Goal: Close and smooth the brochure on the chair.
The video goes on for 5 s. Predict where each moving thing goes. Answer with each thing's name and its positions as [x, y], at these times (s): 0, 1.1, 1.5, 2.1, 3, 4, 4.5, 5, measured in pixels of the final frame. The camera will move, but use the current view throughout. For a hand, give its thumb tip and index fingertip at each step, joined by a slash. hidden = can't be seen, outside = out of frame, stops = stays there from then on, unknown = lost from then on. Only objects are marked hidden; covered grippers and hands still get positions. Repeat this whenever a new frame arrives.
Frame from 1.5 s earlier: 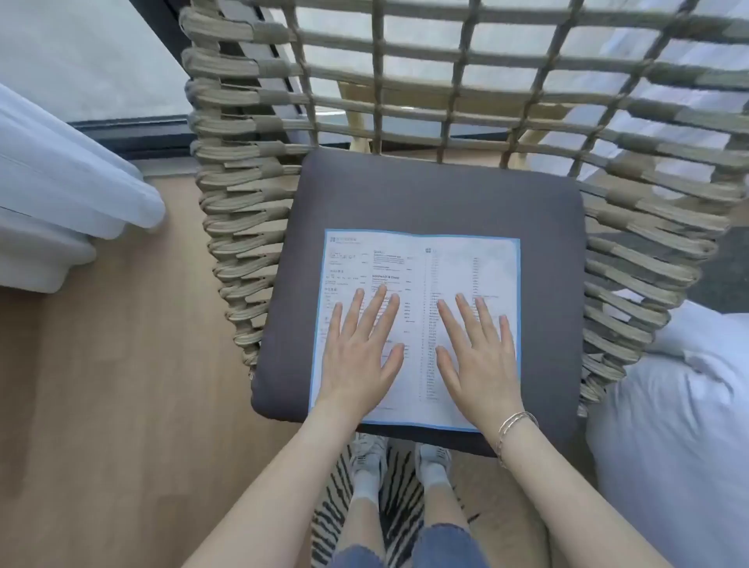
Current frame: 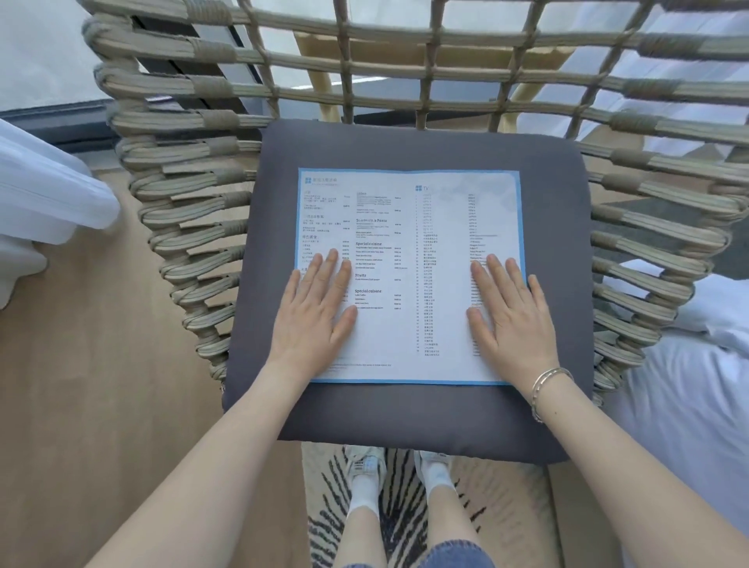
white brochure with blue border: [412, 276] [412, 278] [448, 278] [472, 280] [464, 275] [466, 280] [467, 281] [472, 276]
left hand: [351, 305]/[340, 261] [330, 324]/[295, 268] [407, 326]/[403, 259] [467, 324]/[480, 246] [459, 332]/[461, 295] [445, 220]/[440, 188] [425, 228]/[413, 188] [432, 224]/[419, 182]
right hand: [476, 306]/[481, 265] [485, 335]/[516, 286] [486, 334]/[515, 287] [486, 334]/[515, 285] [506, 323]/[510, 286] [460, 208]/[457, 181] [491, 217]/[499, 184] [504, 211]/[513, 174]

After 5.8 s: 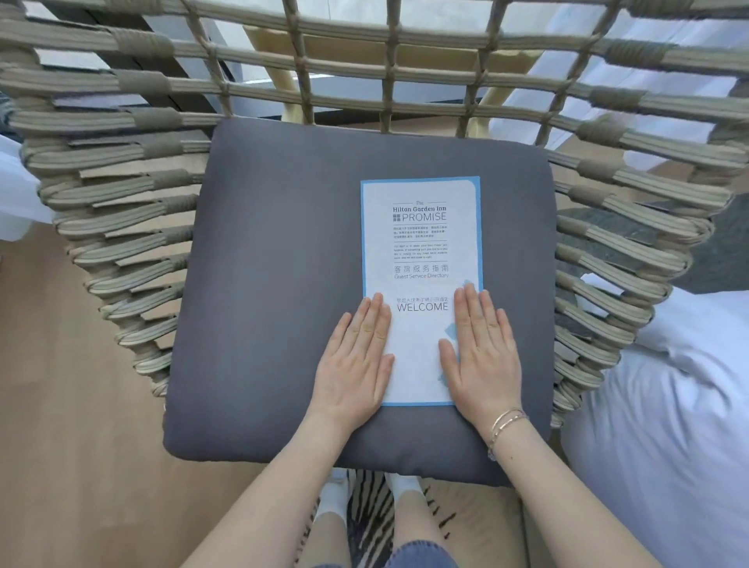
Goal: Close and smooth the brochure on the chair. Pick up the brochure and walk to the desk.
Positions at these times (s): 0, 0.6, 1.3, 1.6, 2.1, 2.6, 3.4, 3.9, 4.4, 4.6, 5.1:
white brochure with blue border: [423, 290] [424, 290] [428, 339] [554, 444] hidden hidden hidden hidden hidden hidden hidden
left hand: [386, 351]/[380, 309] [365, 345]/[371, 302] [382, 353]/[384, 303] [371, 526]/[366, 317] unknown
right hand: [447, 336]/[463, 294] [459, 331]/[476, 281] [473, 346]/[480, 304] outside unknown

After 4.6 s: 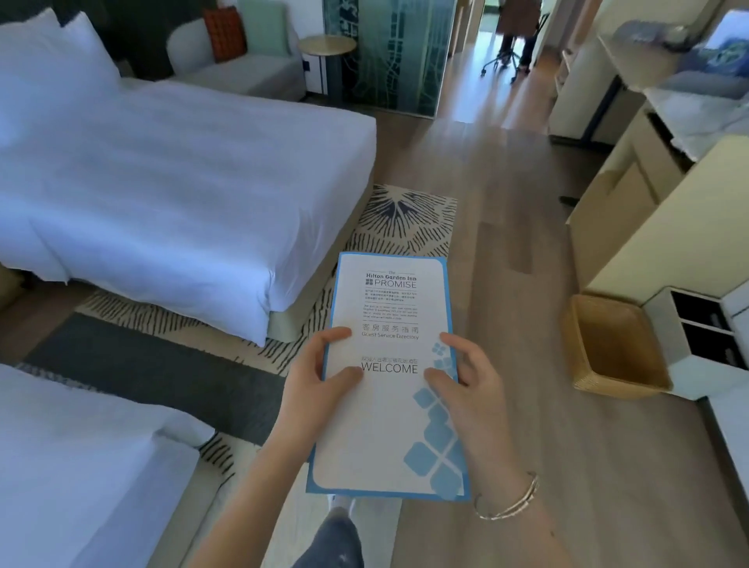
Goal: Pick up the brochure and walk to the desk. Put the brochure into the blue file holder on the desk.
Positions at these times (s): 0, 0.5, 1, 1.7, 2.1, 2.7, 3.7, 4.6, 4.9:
white brochure with blue border: [390, 364] [444, 158] [478, 77] [478, 31] [484, 28] [500, 12] [582, 4] [653, 13] [664, 19]
left hand: [355, 369]/[349, 335] [423, 158]/[423, 137] [462, 79]/[461, 65] [466, 31]/[467, 21] [477, 27]/[476, 20] [493, 12]/[493, 5] [577, 2]/outside [651, 13]/[660, 9] [663, 21]/[672, 16]
right hand: [429, 374]/[438, 340] [467, 168]/[478, 150] [496, 82]/[502, 69] [489, 35]/[494, 26] [494, 31]/[499, 24] [508, 16]/[512, 10] [585, 9]/[593, 5] [649, 17]/[658, 13] [662, 20]/[670, 17]

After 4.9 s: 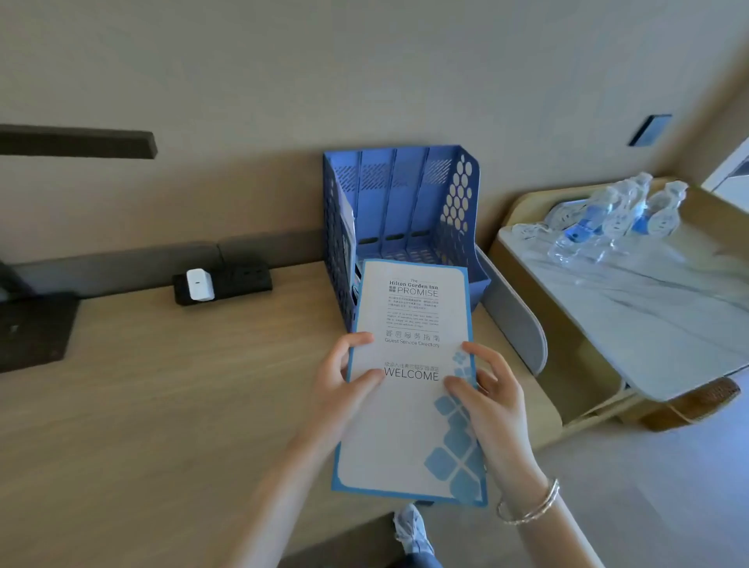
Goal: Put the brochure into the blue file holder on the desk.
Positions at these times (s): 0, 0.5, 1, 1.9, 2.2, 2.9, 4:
white brochure with blue border: [412, 372] [462, 286] [453, 272] [390, 202] [372, 215] [348, 236] [342, 234]
left hand: [378, 375]/[374, 344] [441, 294]/[431, 271] [432, 284]/[429, 258] [392, 239]/[390, 207] [383, 250]/[373, 226] [375, 271]/[362, 247] [370, 270]/[356, 245]
right hand: [446, 380]/[459, 352] [487, 290]/[492, 267] [475, 274]/[476, 250] [405, 220]/[400, 184] [386, 231]/[381, 198] [363, 247]/[352, 215] [359, 245]/[346, 213]

